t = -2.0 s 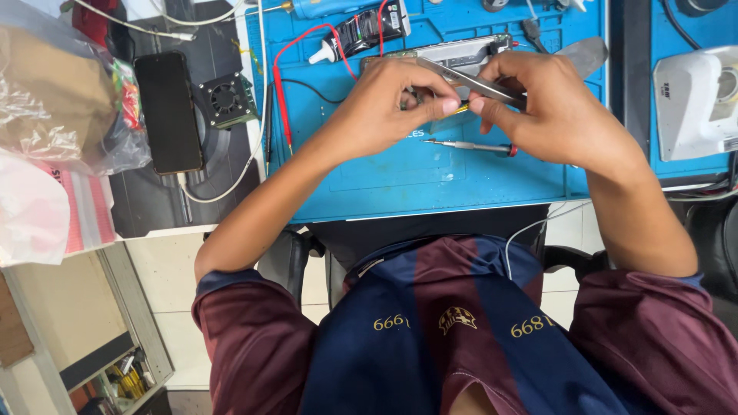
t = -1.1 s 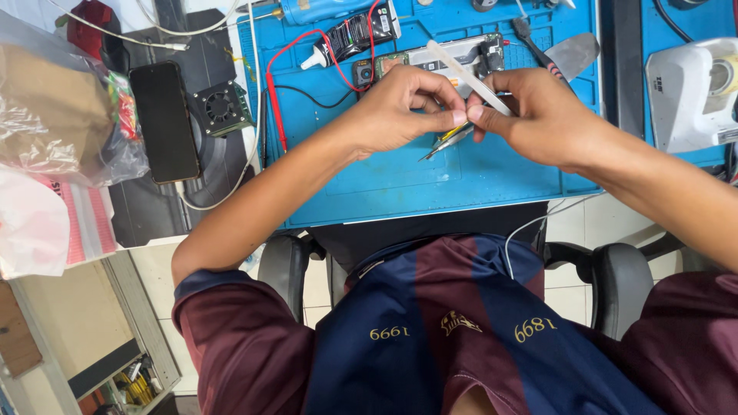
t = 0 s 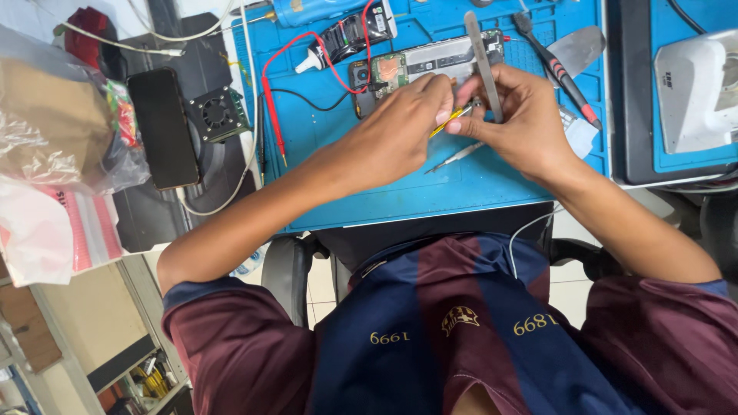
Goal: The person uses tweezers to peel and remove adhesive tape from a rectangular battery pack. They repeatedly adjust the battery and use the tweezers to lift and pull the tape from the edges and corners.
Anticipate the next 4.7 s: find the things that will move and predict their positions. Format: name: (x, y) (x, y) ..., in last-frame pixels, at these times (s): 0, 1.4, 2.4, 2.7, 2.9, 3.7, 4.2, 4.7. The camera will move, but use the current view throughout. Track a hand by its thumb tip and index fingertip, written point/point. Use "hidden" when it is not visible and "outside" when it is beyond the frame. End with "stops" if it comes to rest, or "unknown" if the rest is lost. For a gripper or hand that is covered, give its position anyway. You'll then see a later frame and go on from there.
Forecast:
silver battery pack with yellow tape: (452, 120) (473, 150) (466, 162) (454, 155) (454, 152) (470, 144) (467, 136) (436, 161)
metal tweezers: (483, 66) (561, 64) stops
left hand: (425, 124)/(435, 110) (442, 133)/(460, 111) (442, 141)/(451, 115) (461, 160)/(440, 97) (466, 147)/(454, 114) (456, 161)/(462, 128) (461, 157)/(457, 123) (447, 157)/(438, 141)
right hand: (447, 126)/(456, 94) (501, 133)/(503, 121) (495, 120)/(511, 114) (494, 123)/(505, 123) (495, 117)/(505, 116) (501, 121)/(489, 119) (504, 114)/(480, 115) (478, 147)/(480, 129)

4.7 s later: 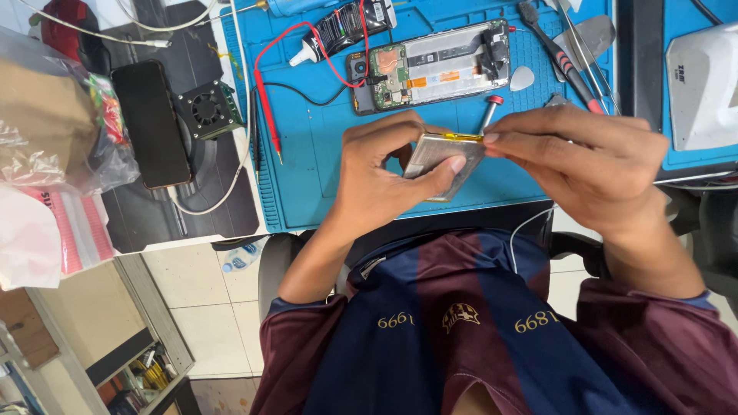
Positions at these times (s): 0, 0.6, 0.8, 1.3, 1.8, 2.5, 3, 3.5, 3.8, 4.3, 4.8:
left hand: (456, 158)/(446, 141) (456, 162)/(444, 152) (452, 160)/(438, 153) (448, 157)/(421, 157) (449, 152)/(436, 145) (453, 158)/(439, 140) (452, 159)/(432, 150) (451, 166)/(434, 162) (453, 166)/(436, 151) (459, 168)/(445, 153) (451, 174)/(443, 155)
right hand: (490, 150)/(494, 131) (494, 129)/(487, 130) (484, 138)/(481, 124) (495, 140)/(489, 132) (475, 122)/(476, 119) (477, 124)/(477, 130) (467, 129)/(463, 123) (506, 80)/(498, 83) (452, 152)/(451, 130) (472, 129)/(473, 127) (477, 158)/(476, 137)

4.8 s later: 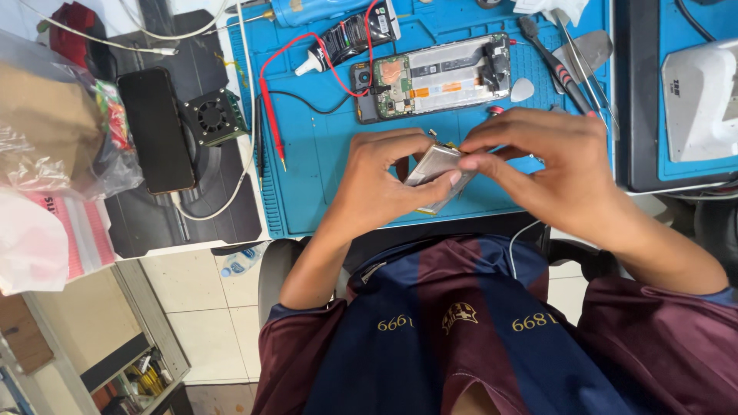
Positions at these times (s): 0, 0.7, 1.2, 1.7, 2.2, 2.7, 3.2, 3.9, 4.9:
silver battery pack with yellow tape: (439, 175) (440, 175) (447, 193) (442, 188) (447, 200) (438, 201) (448, 212) (441, 210) (433, 153)
left hand: (451, 176)/(443, 158) (455, 175)/(438, 159) (455, 189)/(441, 175) (453, 182)/(442, 167) (458, 197)/(451, 180) (448, 197)/(441, 185) (452, 215)/(436, 198) (449, 215)/(412, 200) (443, 155)/(452, 124)
right hand: (477, 160)/(476, 139) (477, 145)/(476, 144) (480, 143)/(471, 138) (481, 157)/(476, 151) (484, 169)/(471, 181) (499, 188)/(483, 178) (497, 196)/(479, 204) (507, 203)/(483, 197) (471, 148)/(459, 154)

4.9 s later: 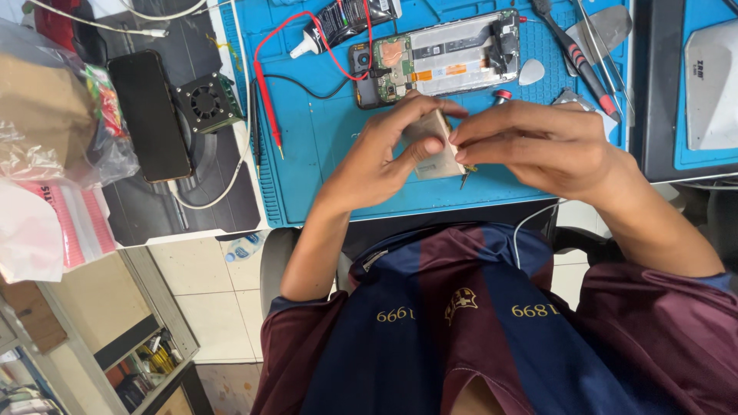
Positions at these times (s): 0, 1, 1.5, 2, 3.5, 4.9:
silver battery pack with yellow tape: (435, 146) (426, 140) (416, 143) (412, 143) (418, 131) (429, 136)
left hand: (446, 148)/(456, 115) (424, 173)/(422, 158) (413, 185)/(406, 169) (411, 178)/(402, 167) (393, 157)/(401, 152) (454, 158)/(405, 89)
right hand: (476, 142)/(462, 149) (437, 158)/(435, 151) (426, 160)/(426, 154) (420, 161)/(423, 154) (415, 150)/(417, 143) (461, 144)/(451, 133)

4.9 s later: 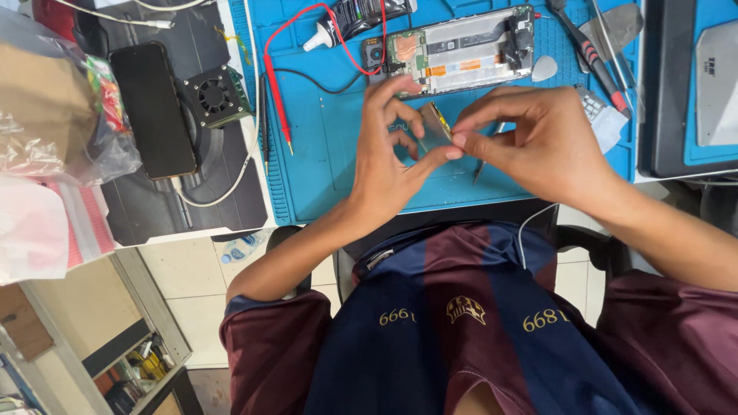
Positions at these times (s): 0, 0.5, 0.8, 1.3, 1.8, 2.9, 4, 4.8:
silver battery pack with yellow tape: (434, 131) (441, 124) (441, 137) (458, 145) (452, 160) (455, 174) (459, 168) (449, 175)
left hand: (459, 154)/(411, 82) (479, 142)/(449, 110) (476, 158)/(450, 121) (471, 166)/(459, 133) (482, 186)/(462, 134) (482, 208)/(465, 151) (477, 195)/(467, 137) (483, 204)/(467, 132)
right hand: (467, 139)/(457, 128) (478, 127)/(474, 129) (480, 142)/(469, 138) (477, 171)/(485, 156) (497, 169)/(481, 161) (485, 172)/(487, 176) (485, 187)/(493, 169) (495, 184)/(489, 168)

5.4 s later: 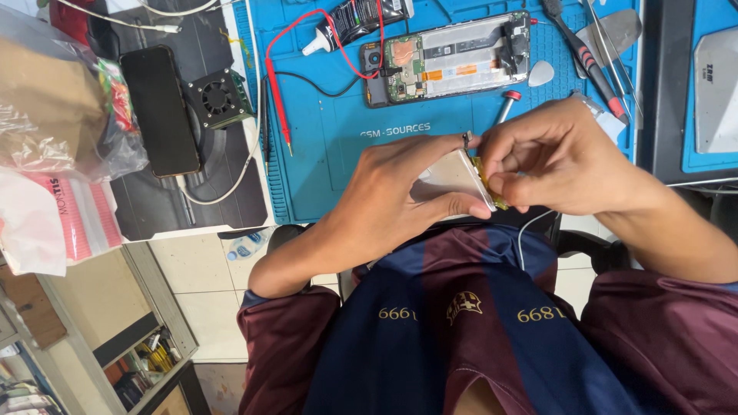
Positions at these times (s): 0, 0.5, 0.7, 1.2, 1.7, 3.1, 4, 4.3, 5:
silver battery pack with yellow tape: (451, 182) (454, 192) (448, 192) (453, 193) (458, 203) (420, 150) (412, 144) (416, 159) (427, 160)
metal tweezers: (608, 50) (608, 50) (608, 50) (608, 50) (608, 50) (608, 50) (578, 32) (515, 164) (442, 164)
left hand: (482, 215)/(471, 137) (484, 224)/(478, 146) (472, 225)/(477, 145) (483, 230)/(480, 139) (480, 239)/(483, 149) (446, 154)/(428, 90) (419, 133)/(418, 118) (431, 154)/(429, 139) (444, 173)/(438, 145)
right hand: (499, 192)/(490, 179) (504, 192)/(500, 194) (522, 195)/(517, 199) (498, 189)/(495, 193) (509, 201)/(496, 216) (568, 94)/(582, 96) (636, 53)/(640, 52) (644, 139)/(681, 90) (528, 178)/(594, 163)

